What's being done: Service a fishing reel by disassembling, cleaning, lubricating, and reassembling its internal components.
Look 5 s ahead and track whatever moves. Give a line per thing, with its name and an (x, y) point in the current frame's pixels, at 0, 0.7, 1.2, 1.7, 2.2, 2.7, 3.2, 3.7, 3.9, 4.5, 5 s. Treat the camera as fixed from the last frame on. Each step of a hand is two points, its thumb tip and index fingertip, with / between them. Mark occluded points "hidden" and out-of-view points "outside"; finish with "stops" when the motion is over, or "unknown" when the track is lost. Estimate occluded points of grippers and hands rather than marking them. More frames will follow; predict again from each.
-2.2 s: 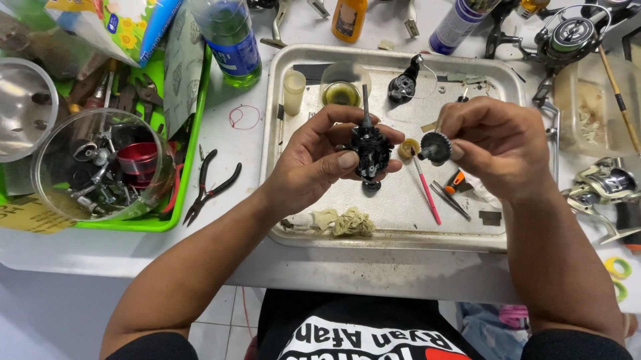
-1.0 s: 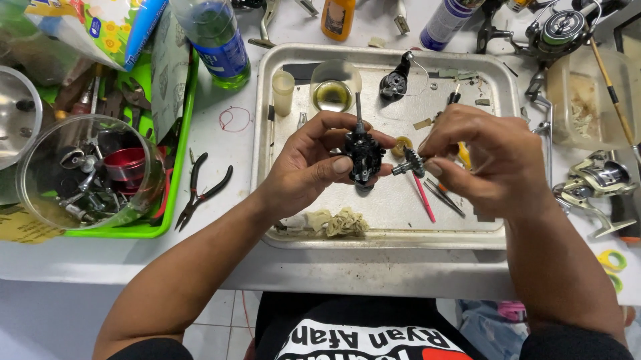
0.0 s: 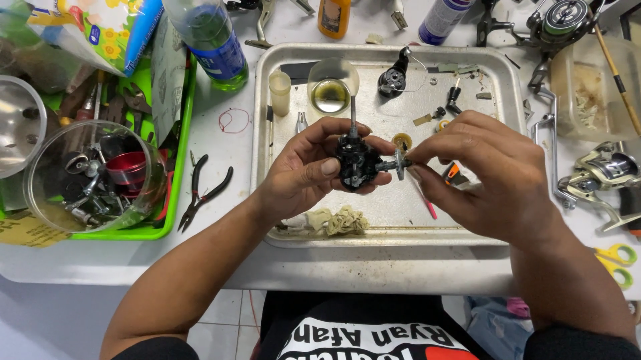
silver drive gear with axle: (399, 164) (397, 159) (384, 163) (380, 163) (379, 161) (380, 159) (376, 159) (376, 160) (375, 160) (374, 161) (369, 161)
left hand: (337, 168)/(362, 134) (341, 167)/(355, 135) (347, 167)/(359, 136) (352, 167)/(362, 138) (352, 166)/(363, 137) (350, 164)/(361, 134) (354, 166)/(361, 138) (356, 168)/(363, 133) (358, 169)/(360, 133) (359, 171)/(361, 133) (351, 154)/(377, 126)
right hand: (403, 164)/(417, 157) (407, 159)/(411, 155) (390, 165)/(402, 158) (387, 164)/(397, 158) (386, 160)/(395, 156) (387, 158)/(395, 154) (383, 157)/(391, 153) (381, 161)/(389, 155) (381, 160)/(387, 154) (381, 161)/(387, 155) (401, 152)/(419, 124)

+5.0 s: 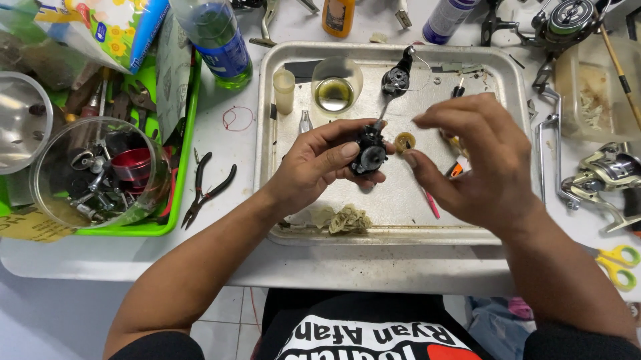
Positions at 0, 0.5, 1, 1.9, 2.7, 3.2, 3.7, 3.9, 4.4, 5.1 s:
black reel body with shaft: (368, 150) (360, 156) (357, 152) stops
silver drive gear with axle: (372, 158) (357, 163) (357, 158) (351, 158) (353, 161) (355, 162) (355, 163) (357, 165) (357, 162) (357, 159)
left hand: (354, 150)/(380, 123) (344, 128)/(373, 144) (361, 161)/(368, 138) (357, 165)/(364, 139) (360, 169)/(367, 140) (363, 171)/(368, 141) (363, 171)/(369, 141) (364, 177)/(376, 142) (361, 173)/(372, 140) (361, 170)/(372, 136)
right hand: (404, 149)/(423, 121) (387, 157)/(393, 148) (384, 163)/(389, 149) (379, 155)/(386, 148) (385, 161)/(391, 153) (390, 161)/(395, 157) (385, 167)/(396, 155) (390, 158)/(389, 167) (391, 163)/(389, 156) (394, 154)/(385, 149)

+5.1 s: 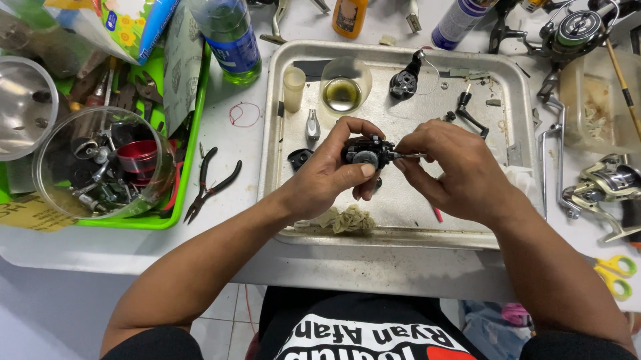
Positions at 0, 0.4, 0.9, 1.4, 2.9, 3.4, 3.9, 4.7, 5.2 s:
black reel body with shaft: (368, 152) (368, 154) (367, 153) (368, 152) (384, 153) (385, 151) (387, 169) (390, 161) (385, 153)
silver drive gear with axle: (366, 160) (366, 162) (366, 161) (367, 160) (392, 162) (391, 161) (386, 178) (388, 172) (392, 165)
left hand: (369, 170)/(382, 137) (372, 170)/(384, 138) (371, 169)/(383, 139) (372, 168)/(382, 139) (387, 183)/(381, 130) (384, 179)/(385, 134) (369, 167)/(400, 150) (370, 171)/(386, 141) (380, 179)/(382, 131)
right hand: (402, 157)/(394, 151) (399, 161)/(396, 157) (399, 157)/(394, 157) (397, 155)/(392, 156) (399, 162)/(403, 155) (401, 165)/(411, 156) (415, 163)/(411, 162) (411, 164)/(435, 140) (398, 165)/(408, 162)

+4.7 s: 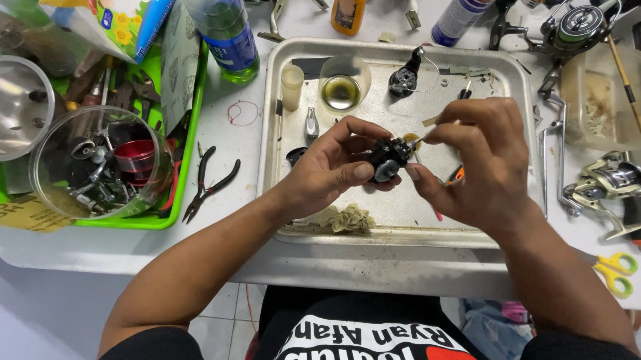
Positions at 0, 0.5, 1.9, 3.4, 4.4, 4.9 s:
black reel body with shaft: (389, 159) (384, 151) (379, 145) (387, 156) stops
silver drive gear with axle: (387, 170) (391, 163) (424, 150) (409, 165) (403, 167) (403, 169)
left hand: (368, 169)/(385, 139) (379, 177)/(381, 129) (362, 164)/(374, 120) (364, 159)/(381, 137) (368, 163)/(378, 141) (372, 163)/(380, 142)
right hand: (410, 162)/(434, 138) (397, 163)/(407, 160) (439, 151)/(437, 150) (414, 168)/(425, 164) (410, 172)/(417, 166) (406, 174)/(416, 169)

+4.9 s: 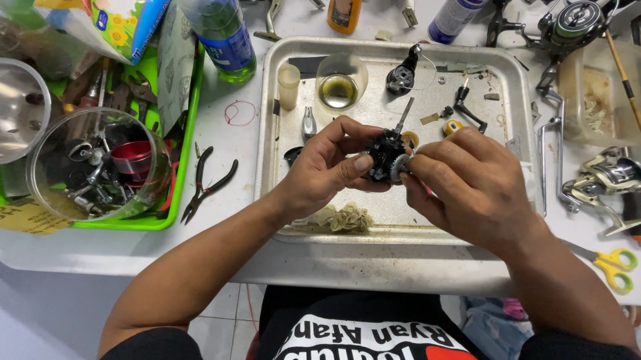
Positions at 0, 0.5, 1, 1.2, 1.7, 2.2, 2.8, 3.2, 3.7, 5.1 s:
silver drive gear with axle: (400, 167) (403, 167) (401, 167) (421, 160) (419, 157) (412, 155) (404, 157) (400, 155) (393, 157) (388, 156)
right hand: (402, 172)/(413, 167) (408, 173)/(418, 165) (406, 174)/(414, 167) (428, 165)/(439, 157) (432, 157)/(435, 156) (423, 157)/(428, 151) (414, 161)/(418, 151) (408, 159)/(415, 150) (402, 158)/(404, 153) (396, 155)/(398, 157)

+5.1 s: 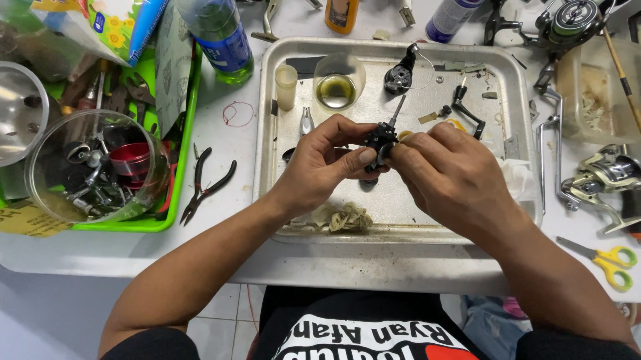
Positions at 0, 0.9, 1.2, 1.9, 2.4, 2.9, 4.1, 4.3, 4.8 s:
black reel body with shaft: (381, 145) (365, 149) (369, 146) (370, 149) (371, 150) (375, 160) (378, 146) stops
silver drive gear with axle: (386, 154) (363, 155) (367, 152) (367, 156) (367, 157) (371, 168) (389, 154) stops
left hand: (371, 156)/(374, 133) (369, 161)/(377, 140) (373, 159)/(384, 129) (374, 163)/(387, 132) (373, 165)/(388, 134) (365, 141)/(402, 144) (370, 157)/(381, 121) stops
right hand: (394, 153)/(395, 154) (394, 159)/(397, 156) (397, 151)/(402, 152) (398, 155)/(402, 152) (399, 157)/(400, 158) (402, 161)/(398, 151) (392, 155)/(399, 148) (393, 155)/(400, 145) (392, 152)/(395, 139)

